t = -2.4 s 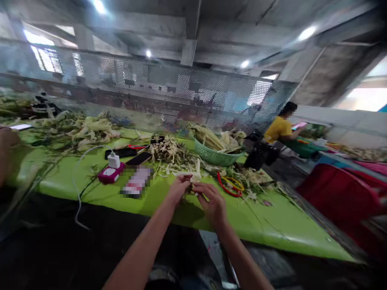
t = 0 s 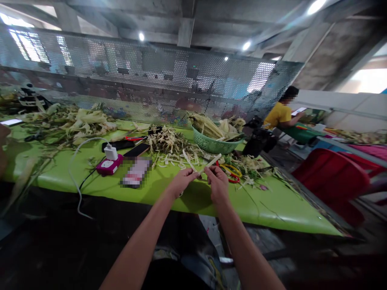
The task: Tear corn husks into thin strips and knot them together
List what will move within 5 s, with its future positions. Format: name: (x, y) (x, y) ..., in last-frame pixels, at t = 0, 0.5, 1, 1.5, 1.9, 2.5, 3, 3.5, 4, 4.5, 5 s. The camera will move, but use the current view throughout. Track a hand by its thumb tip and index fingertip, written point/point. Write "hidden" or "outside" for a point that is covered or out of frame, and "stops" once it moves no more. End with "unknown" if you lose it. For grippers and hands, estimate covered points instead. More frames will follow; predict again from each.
thin pale corn husk strips: (200, 172) (199, 171) (197, 167) (193, 168) (193, 170) (199, 172) (194, 170) (194, 168) (193, 169) (200, 172) (199, 172)
left hand: (201, 174)/(200, 178) (204, 177)/(206, 175) (201, 173)/(201, 177) (193, 166)/(193, 170) (194, 165)/(192, 172) (198, 170)/(198, 177) (196, 169)/(198, 172) (196, 169)/(195, 168) (192, 167)/(190, 166) (202, 176)/(199, 175) (202, 182)/(204, 181)
right hand: (205, 167)/(206, 172) (196, 168)/(195, 169) (201, 163)/(200, 162) (197, 172)/(197, 175) (195, 174)/(195, 176) (202, 171)/(200, 173) (208, 169)/(211, 167) (194, 176)/(196, 182) (197, 175)/(197, 179) (204, 171)/(207, 173) (200, 171)/(201, 172)

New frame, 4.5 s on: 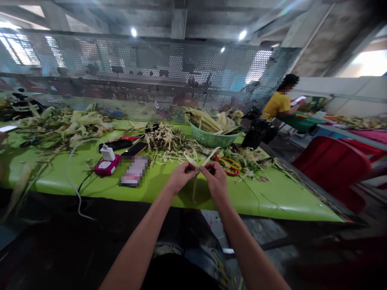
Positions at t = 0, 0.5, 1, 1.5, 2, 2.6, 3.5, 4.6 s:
thin pale corn husk strips: (199, 168) (198, 168) (192, 166) stops
left hand: (201, 172)/(197, 170) (201, 177)/(203, 176) (193, 165)/(190, 163) (195, 165)/(192, 167) (191, 163)/(190, 166) (191, 162)/(189, 168) (194, 164)/(194, 169) (194, 164)/(193, 168)
right hand: (202, 166)/(206, 168) (199, 167)/(199, 168) (195, 169)/(197, 172) (193, 172)/(194, 175) (195, 169)/(196, 165) (195, 168)/(196, 172) (198, 166)/(196, 165) (201, 166)/(204, 164)

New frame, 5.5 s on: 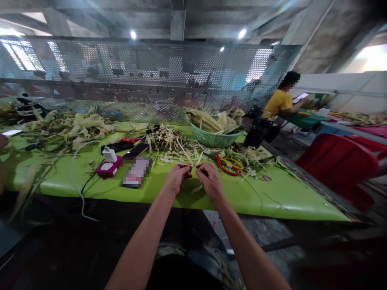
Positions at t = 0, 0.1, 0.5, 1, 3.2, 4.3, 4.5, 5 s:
right hand: (198, 170)/(200, 175) (198, 170)/(200, 175) (197, 170)/(198, 173) (202, 166)/(202, 167) (193, 173)/(191, 173) (201, 168)/(204, 165) (195, 171)/(195, 171) (190, 173)/(186, 163)

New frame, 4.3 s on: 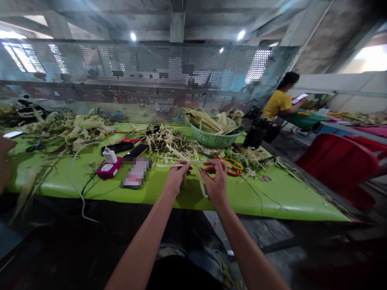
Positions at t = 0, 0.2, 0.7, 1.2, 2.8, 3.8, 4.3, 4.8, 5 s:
thin pale corn husk strips: (192, 164) (191, 164) (187, 165) (188, 166) (183, 172) (192, 167) (190, 168) (197, 168) (197, 169)
left hand: (192, 164)/(188, 165) (189, 163)/(186, 164) (192, 167)/(189, 167) (191, 170)/(191, 171) (188, 168)/(186, 167) (193, 166)/(188, 165) (191, 165)/(186, 165) (198, 170)/(194, 169) (200, 171)/(195, 170)
right hand: (201, 168)/(203, 165) (194, 171)/(194, 171) (190, 173)/(186, 164) (189, 170)/(184, 169) (180, 179)/(176, 179) (200, 168)/(201, 167) (196, 174)/(192, 171) (199, 169)/(201, 170) (200, 168)/(202, 171)

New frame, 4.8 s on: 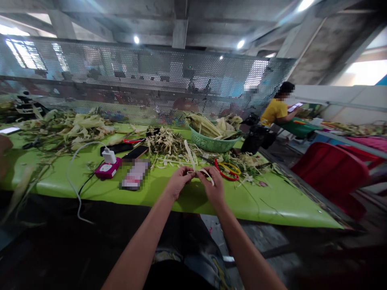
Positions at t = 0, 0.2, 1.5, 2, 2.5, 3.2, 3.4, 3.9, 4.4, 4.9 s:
left hand: (197, 173)/(193, 173) (199, 175)/(194, 173) (190, 167)/(186, 169) (195, 174)/(196, 176) (199, 177)/(199, 180) (200, 176)/(197, 179) (199, 176)/(195, 179) (199, 176)/(197, 178) (199, 175)/(191, 179) (199, 176)/(191, 180)
right hand: (199, 172)/(201, 173) (200, 171)/(201, 174) (197, 171)/(194, 167) (198, 173)/(196, 173) (200, 171)/(204, 173) (202, 174)/(202, 172) (208, 173)/(210, 173) (201, 174)/(201, 176) (204, 174)/(205, 178) (206, 174)/(205, 178)

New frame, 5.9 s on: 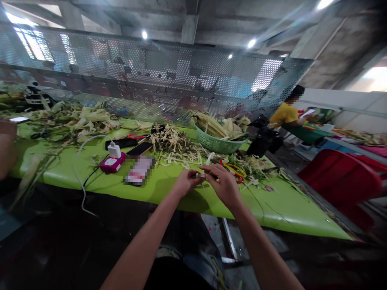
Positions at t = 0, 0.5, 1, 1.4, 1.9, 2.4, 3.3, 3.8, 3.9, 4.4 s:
thin pale corn husk strips: (203, 173) (188, 167) (187, 170) (186, 169) (186, 170) (192, 167) (195, 171) (200, 173) stops
left hand: (208, 178)/(203, 181) (192, 163)/(186, 161) (189, 162)/(183, 162) (190, 162)/(184, 160) (188, 161)/(182, 162) (195, 165)/(190, 165) (192, 162)/(193, 168) (200, 168)/(197, 175) (202, 169)/(197, 177) (207, 177)/(207, 179)
right hand: (206, 174)/(199, 169) (193, 175)/(190, 174) (189, 177)/(185, 171) (190, 174)/(188, 173) (192, 187)/(191, 188) (198, 170)/(196, 173) (204, 170)/(206, 172) (205, 168)/(205, 170) (207, 167)/(207, 169) (201, 170)/(200, 170)

